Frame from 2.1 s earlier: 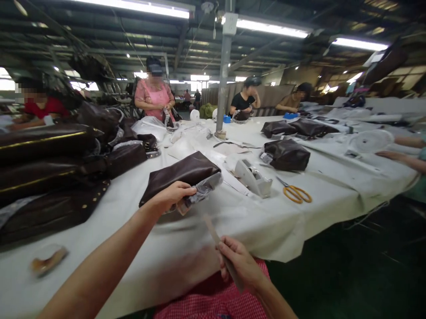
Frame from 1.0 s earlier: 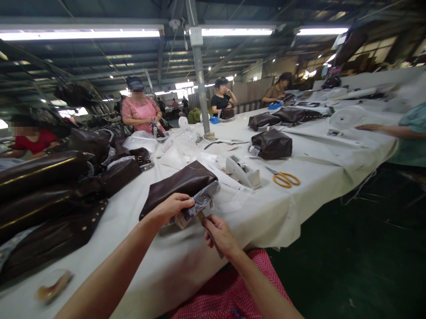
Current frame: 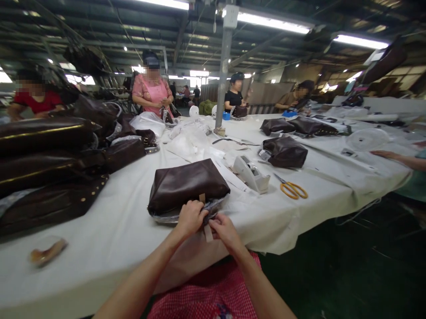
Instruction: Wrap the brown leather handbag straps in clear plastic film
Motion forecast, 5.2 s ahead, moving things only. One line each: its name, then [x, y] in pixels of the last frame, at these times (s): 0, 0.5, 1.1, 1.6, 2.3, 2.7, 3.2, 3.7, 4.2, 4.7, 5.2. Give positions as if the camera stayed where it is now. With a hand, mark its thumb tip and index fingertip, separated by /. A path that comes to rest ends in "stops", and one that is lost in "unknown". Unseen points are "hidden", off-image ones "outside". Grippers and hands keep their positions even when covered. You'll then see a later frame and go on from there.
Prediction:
white paper strip: [206, 220] [207, 211] [207, 215] [204, 216] [207, 215] [207, 214] [206, 215] [207, 216] [209, 217] [210, 219] [210, 221]
left hand: [206, 210]/[204, 215] [208, 214]/[206, 212] [205, 219]/[207, 216] [203, 218]/[207, 216] [203, 219]/[207, 216] stops
right hand: [209, 222]/[209, 223] [212, 212]/[203, 205] [214, 216]/[208, 215] [208, 208]/[204, 209] [216, 213]/[210, 214] [215, 231]/[208, 232] [214, 225]/[207, 229] [214, 218]/[208, 222] [212, 217]/[206, 207] [213, 216]/[208, 220] [214, 223]/[213, 230]

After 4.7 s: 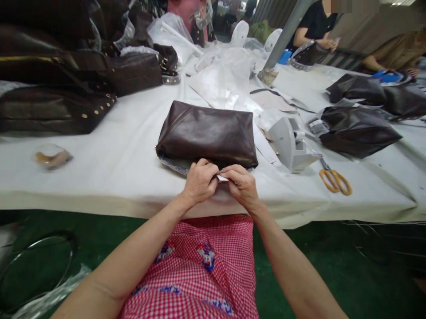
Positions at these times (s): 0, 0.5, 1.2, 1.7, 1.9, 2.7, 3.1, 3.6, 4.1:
brown leather handbag: [208, 136] [210, 135] [212, 133] [199, 136] [201, 137] [201, 139] [210, 136] [213, 138] [220, 143]
white paper strip: [222, 178] [220, 180] [220, 173] [218, 171] [219, 172] [217, 173] [221, 172] [223, 172] [230, 181]
left hand: [216, 178]/[219, 177] [215, 178]/[219, 177] [218, 178]/[218, 177] [218, 172]/[216, 174] [216, 172]/[217, 174] [220, 173]/[218, 173] [219, 176]/[219, 174] [223, 177]/[225, 173] [225, 184]/[230, 179]
right hand: [227, 176]/[219, 179] [225, 183]/[221, 189] [224, 185]/[218, 189] [326, 133]/[316, 134] [312, 132]/[311, 138] [312, 167]/[317, 176] [235, 187]/[233, 192] [240, 195]/[237, 198] [238, 193]/[233, 200]

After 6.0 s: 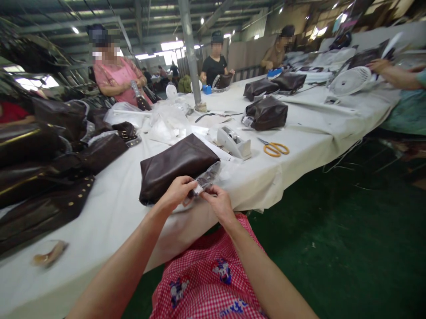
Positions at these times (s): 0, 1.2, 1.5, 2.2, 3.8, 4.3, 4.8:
brown leather handbag: [178, 168] [178, 167] [180, 169] [181, 172] [176, 172] [176, 174] [172, 158]
white paper strip: [198, 190] [195, 187] [198, 191] [198, 196] [198, 193] [201, 192] [195, 169]
left hand: [198, 184]/[197, 190] [197, 181]/[195, 185] [201, 185]/[197, 188] [202, 191]/[198, 193] [203, 189]/[201, 190] [204, 187]/[202, 188] [198, 163]/[196, 167]
right hand: [199, 192]/[204, 196] [211, 190]/[209, 193] [207, 194]/[205, 196] [200, 198]/[201, 202] [239, 166]/[235, 169] unknown

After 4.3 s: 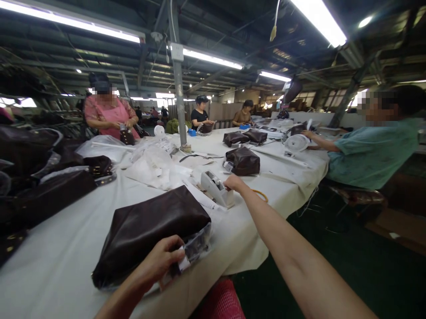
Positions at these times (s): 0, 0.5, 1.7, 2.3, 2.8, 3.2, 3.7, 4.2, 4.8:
brown leather handbag: [153, 234] [151, 213] [134, 206] [136, 214] [147, 217] [119, 211] [127, 211] [151, 218] [172, 232]
white paper strip: [182, 261] [178, 228] [155, 226] [161, 237] [170, 247] [130, 235] [124, 251] [157, 269] [200, 261]
left hand: [186, 254]/[183, 254] [182, 221]/[179, 225] [155, 218]/[156, 221] [163, 226]/[163, 227] [174, 235]/[173, 236] [128, 225]/[137, 224] [121, 235]/[130, 233] [159, 259]/[162, 241] [203, 249]/[201, 265]

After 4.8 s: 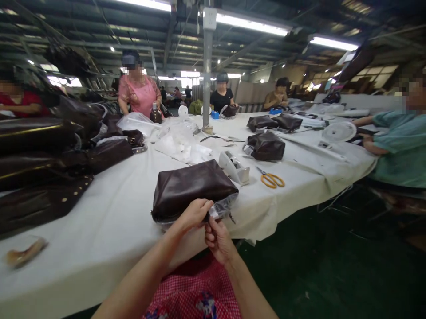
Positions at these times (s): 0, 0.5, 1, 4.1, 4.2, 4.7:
brown leather handbag: [193, 190] [194, 201] [212, 176] [240, 137] stops
brown leather handbag: hidden hidden hidden [118, 161] [129, 174] [106, 211]
white paper strip: [213, 213] [215, 222] [231, 194] hidden hidden hidden
left hand: [216, 205]/[213, 215] [154, 209]/[156, 204] [177, 161]/[174, 154] [126, 182]/[125, 181] [132, 199]/[135, 196] [122, 226]/[123, 225]
right hand: [210, 219]/[211, 223] [225, 187]/[231, 179] [254, 156]/[245, 157] unknown

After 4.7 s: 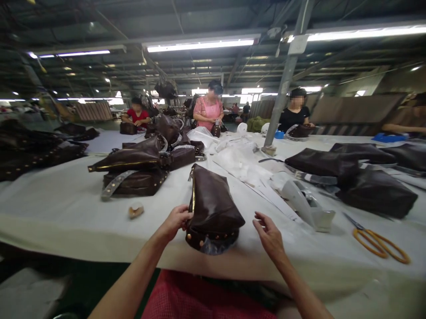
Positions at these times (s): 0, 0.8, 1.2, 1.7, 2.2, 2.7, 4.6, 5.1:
brown leather handbag: [213, 206] [201, 211] [192, 203] [187, 204] [195, 207] [206, 217] [209, 225] [210, 227]
left hand: [196, 217]/[195, 217] [185, 214]/[192, 214] [173, 199]/[179, 199] [166, 196]/[172, 196] [204, 213]/[213, 194] [266, 254]/[266, 238] [262, 278]/[269, 270] [265, 297]/[275, 261]
right hand: [254, 220]/[254, 214] [210, 253]/[208, 244] [229, 210]/[230, 206] unknown

